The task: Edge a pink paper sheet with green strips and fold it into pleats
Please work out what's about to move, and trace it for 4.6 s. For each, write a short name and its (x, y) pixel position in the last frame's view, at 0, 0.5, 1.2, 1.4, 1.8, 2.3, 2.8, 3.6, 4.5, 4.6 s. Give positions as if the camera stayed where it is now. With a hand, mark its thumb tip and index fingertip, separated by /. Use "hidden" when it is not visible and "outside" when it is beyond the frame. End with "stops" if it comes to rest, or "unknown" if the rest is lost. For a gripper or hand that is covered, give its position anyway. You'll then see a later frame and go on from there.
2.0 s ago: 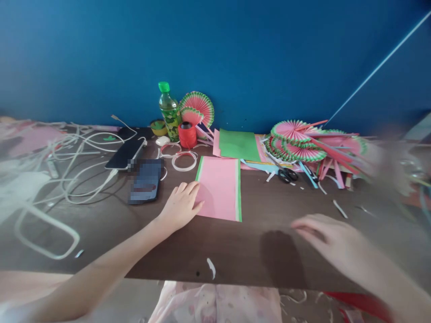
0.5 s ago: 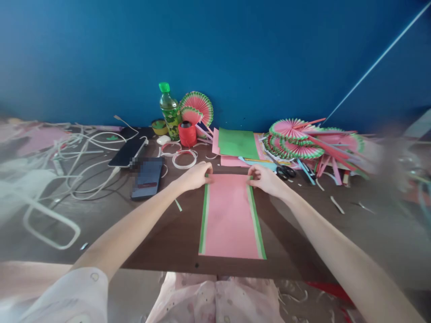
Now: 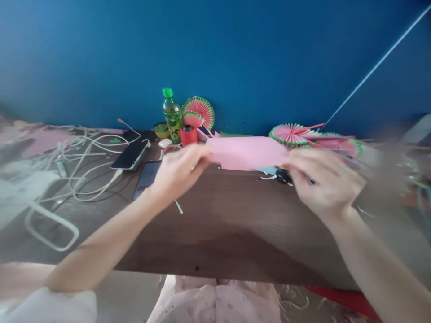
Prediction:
pink paper sheet with green edges: (246, 153) (228, 189) (230, 185) (230, 184) (229, 184) (229, 186) stops
left hand: (208, 161)/(209, 160) (212, 211)/(206, 211) (214, 201)/(205, 204) (213, 199)/(205, 205) (212, 202)/(206, 208) (211, 203)/(206, 208) (208, 208)/(204, 209) stops
right hand: (286, 168)/(271, 164) (252, 214)/(252, 217) (250, 208)/(257, 210) (249, 205)/(256, 208) (248, 204)/(256, 209) (248, 206)/(257, 210) (249, 207)/(257, 211) stops

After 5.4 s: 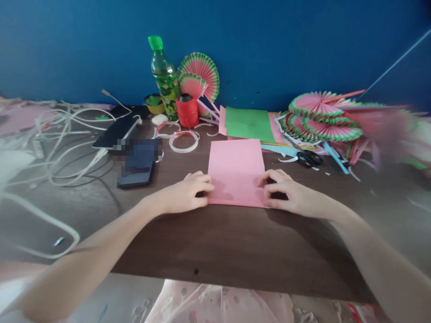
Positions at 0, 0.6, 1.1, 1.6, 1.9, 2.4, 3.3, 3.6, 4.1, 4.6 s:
left hand: (210, 199)/(202, 203) (211, 200)/(204, 204) (209, 199)/(202, 202) (207, 200)/(201, 203) (209, 200)/(202, 199) (211, 201)/(206, 200) (213, 202)/(203, 203) (211, 200)/(214, 193) (207, 200)/(235, 206) (205, 199)/(236, 207)
right hand: (263, 203)/(270, 207) (263, 205)/(271, 206) (263, 205)/(274, 206) (263, 204)/(273, 206) (263, 204)/(272, 202) (262, 204)/(271, 202) (263, 203)/(260, 199) (267, 202)/(243, 202) (272, 204)/(243, 206) (272, 205)/(243, 207)

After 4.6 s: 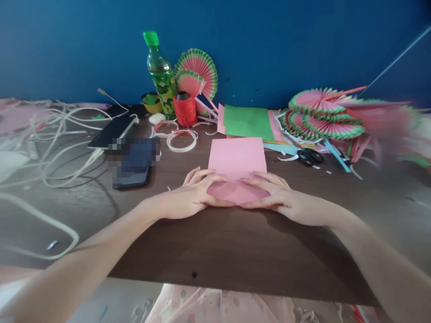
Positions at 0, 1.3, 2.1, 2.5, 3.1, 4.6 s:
pink paper sheet with green edges: (238, 170) (237, 171) (237, 169) (239, 161) (252, 132) (232, 205)
left hand: (204, 200)/(235, 208) (210, 203)/(207, 202) (212, 201)/(210, 200) (208, 177)/(208, 179) (203, 102)/(199, 119) (216, 157)/(219, 159)
right hand: (272, 205)/(242, 207) (265, 203)/(264, 209) (265, 201)/(263, 198) (268, 183)/(264, 187) (325, 110)/(311, 125) (252, 161)/(246, 163)

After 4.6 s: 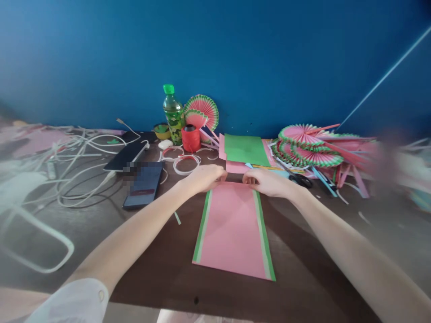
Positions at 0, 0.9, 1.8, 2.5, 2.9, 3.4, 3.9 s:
pink paper sheet with green edges: (233, 227) (233, 223) (233, 225) (237, 229) (237, 228) (244, 167) (233, 178)
left hand: (219, 180)/(222, 183) (220, 182)/(221, 185) (221, 188)/(224, 184) (222, 184)/(226, 182) (224, 181)/(228, 182) (228, 159)/(232, 158) (226, 151)/(231, 154)
right hand: (251, 185)/(246, 186) (251, 184)/(246, 185) (253, 195)/(248, 196) (249, 188)/(246, 184) (249, 184)/(245, 184) (267, 160)/(264, 167) (260, 158)/(256, 159)

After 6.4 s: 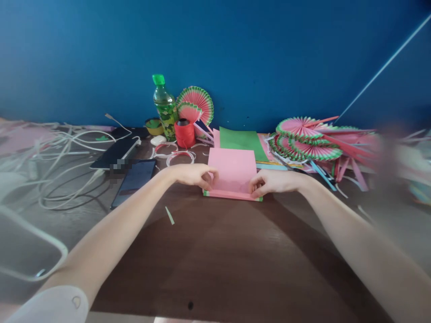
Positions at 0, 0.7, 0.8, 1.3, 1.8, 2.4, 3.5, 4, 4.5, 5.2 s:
left hand: (211, 192)/(213, 189) (208, 195)/(210, 194) (207, 194)/(210, 194) (208, 196)/(207, 194) (208, 197)/(207, 195) (206, 199)/(208, 195) (208, 198)/(223, 197) (207, 198)/(227, 197) (207, 198)/(220, 199) (213, 194)/(215, 193)
right hand: (252, 199)/(254, 201) (252, 199)/(254, 201) (252, 199)/(254, 200) (251, 201)/(254, 197) (251, 202)/(256, 197) (251, 202)/(258, 195) (254, 201)/(234, 193) (253, 201)/(233, 199) (253, 201)/(243, 202) (249, 204)/(251, 199)

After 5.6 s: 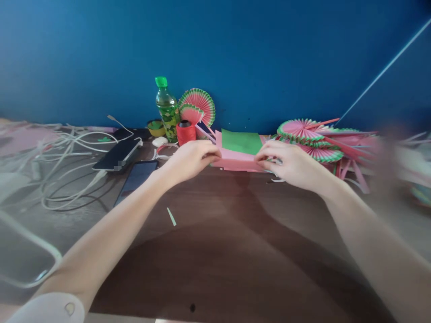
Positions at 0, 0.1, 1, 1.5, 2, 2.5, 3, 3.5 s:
pink paper sheet with green edges: (238, 159) (239, 158) (235, 220) (234, 221) (235, 221) (235, 223) (235, 224) (238, 228)
left hand: (219, 158)/(219, 162) (219, 152)/(219, 156) (214, 179)/(216, 181) (210, 180)/(216, 182) (211, 178)/(215, 183) (211, 180)/(216, 184) (215, 185)/(217, 188) (217, 189)/(220, 192)
right hand: (260, 162)/(255, 166) (264, 157)/(258, 161) (251, 183)/(246, 186) (255, 185)/(250, 188) (256, 185)/(250, 188) (259, 185)/(250, 188) (255, 186)/(247, 186) (253, 189)/(246, 190)

